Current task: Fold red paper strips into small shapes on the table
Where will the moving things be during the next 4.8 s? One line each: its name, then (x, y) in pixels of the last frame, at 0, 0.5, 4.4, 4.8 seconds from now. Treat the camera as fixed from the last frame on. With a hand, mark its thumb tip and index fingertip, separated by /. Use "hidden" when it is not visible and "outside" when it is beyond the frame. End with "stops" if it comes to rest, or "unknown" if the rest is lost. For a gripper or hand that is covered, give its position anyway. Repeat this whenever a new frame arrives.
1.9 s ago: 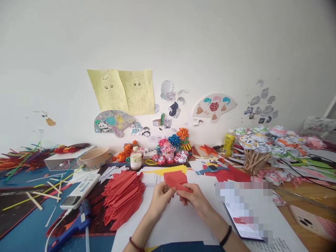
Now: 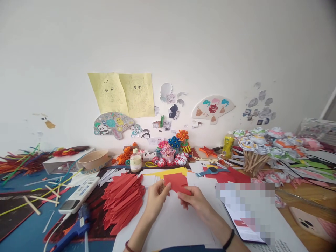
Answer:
red paper strip: (180, 189) (178, 188) (176, 194) (177, 198)
right hand: (179, 192)/(180, 198) (182, 190)/(186, 202) unknown

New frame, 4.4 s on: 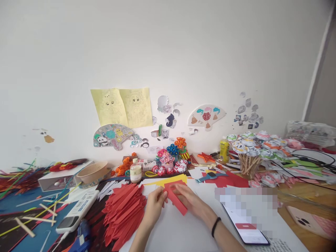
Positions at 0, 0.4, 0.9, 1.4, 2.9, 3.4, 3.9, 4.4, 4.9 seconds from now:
red paper strip: (176, 199) (178, 203) (174, 197) (175, 201) (179, 197) (179, 203) (180, 204) stops
left hand: (168, 189)/(166, 199) (170, 190)/(168, 198) (170, 189)/(173, 188) (168, 190)/(168, 191) (172, 191)/(173, 192) (172, 194)/(172, 195) (172, 196)/(172, 197) (173, 193)/(173, 197) (172, 192)/(172, 197)

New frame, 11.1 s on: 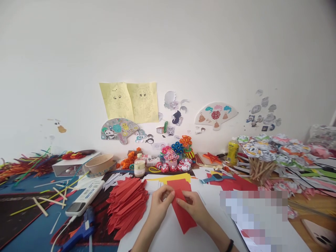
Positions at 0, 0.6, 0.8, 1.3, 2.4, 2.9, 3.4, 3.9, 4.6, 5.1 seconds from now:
red paper strip: (184, 213) (184, 212) (184, 212) (183, 210) (185, 208) (178, 180) stops
left hand: (175, 192)/(174, 196) (176, 191)/(175, 195) (175, 191)/(174, 196) (176, 192)/(174, 198) (175, 191)/(175, 192) (170, 185)/(168, 188) (177, 191)/(176, 196) (174, 197)/(181, 191) (175, 191)/(175, 183) (176, 190)/(177, 197)
right hand: (177, 198)/(189, 203) (177, 197)/(190, 202) (177, 196)/(189, 202) (177, 196)/(181, 204) (177, 196)/(182, 203) (183, 189)/(178, 184) (182, 187)/(180, 195) (184, 187)/(186, 197) (180, 192)/(177, 191) (180, 195)/(176, 198)

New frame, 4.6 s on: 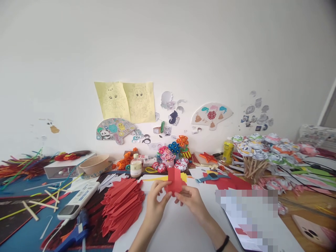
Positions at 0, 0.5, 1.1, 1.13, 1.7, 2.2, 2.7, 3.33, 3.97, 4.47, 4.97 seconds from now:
red paper strip: (175, 181) (175, 182) (176, 182) (176, 182) (177, 183) (178, 186) (179, 186) (181, 184) (181, 184) (180, 188) (177, 195)
left hand: (171, 191)/(172, 183) (172, 190)/(173, 197) (173, 191)/(173, 199) (173, 191)/(173, 199) (173, 192)/(172, 201) (173, 192)/(172, 205) (175, 193)/(175, 205) (178, 195)/(177, 206) (178, 195)/(177, 204) (175, 193)/(174, 203) (174, 192)/(172, 198)
right hand: (176, 192)/(173, 191) (176, 195)/(172, 198) (175, 193)/(173, 197) (175, 193)/(173, 197) (176, 193)/(174, 198) (176, 195)/(176, 199) (177, 194)/(178, 199) (179, 191)/(180, 197) (177, 190)/(180, 197) (178, 189)/(179, 197) (175, 192)/(177, 201)

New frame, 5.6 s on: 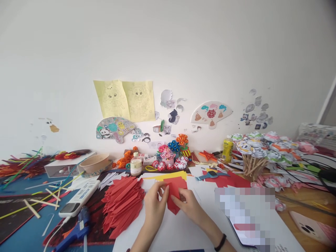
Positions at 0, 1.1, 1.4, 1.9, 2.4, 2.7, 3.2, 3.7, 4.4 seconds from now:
red paper strip: (175, 198) (176, 197) (177, 199) (177, 202) (177, 203) (179, 202) stops
left hand: (167, 187)/(168, 186) (169, 185)/(169, 190) (171, 187)/(171, 192) (171, 188)/(169, 194) (170, 187)/(168, 196) (169, 186)/(170, 194) (170, 187)/(170, 192) (170, 186)/(170, 192) (173, 191)/(171, 199)
right hand: (171, 195)/(181, 202) (174, 194)/(180, 203) (175, 194)/(182, 202) (174, 194)/(186, 201) (173, 192)/(182, 202) (174, 192)/(183, 202) (174, 193)/(184, 202) (175, 194)/(187, 201) (176, 193)/(188, 200)

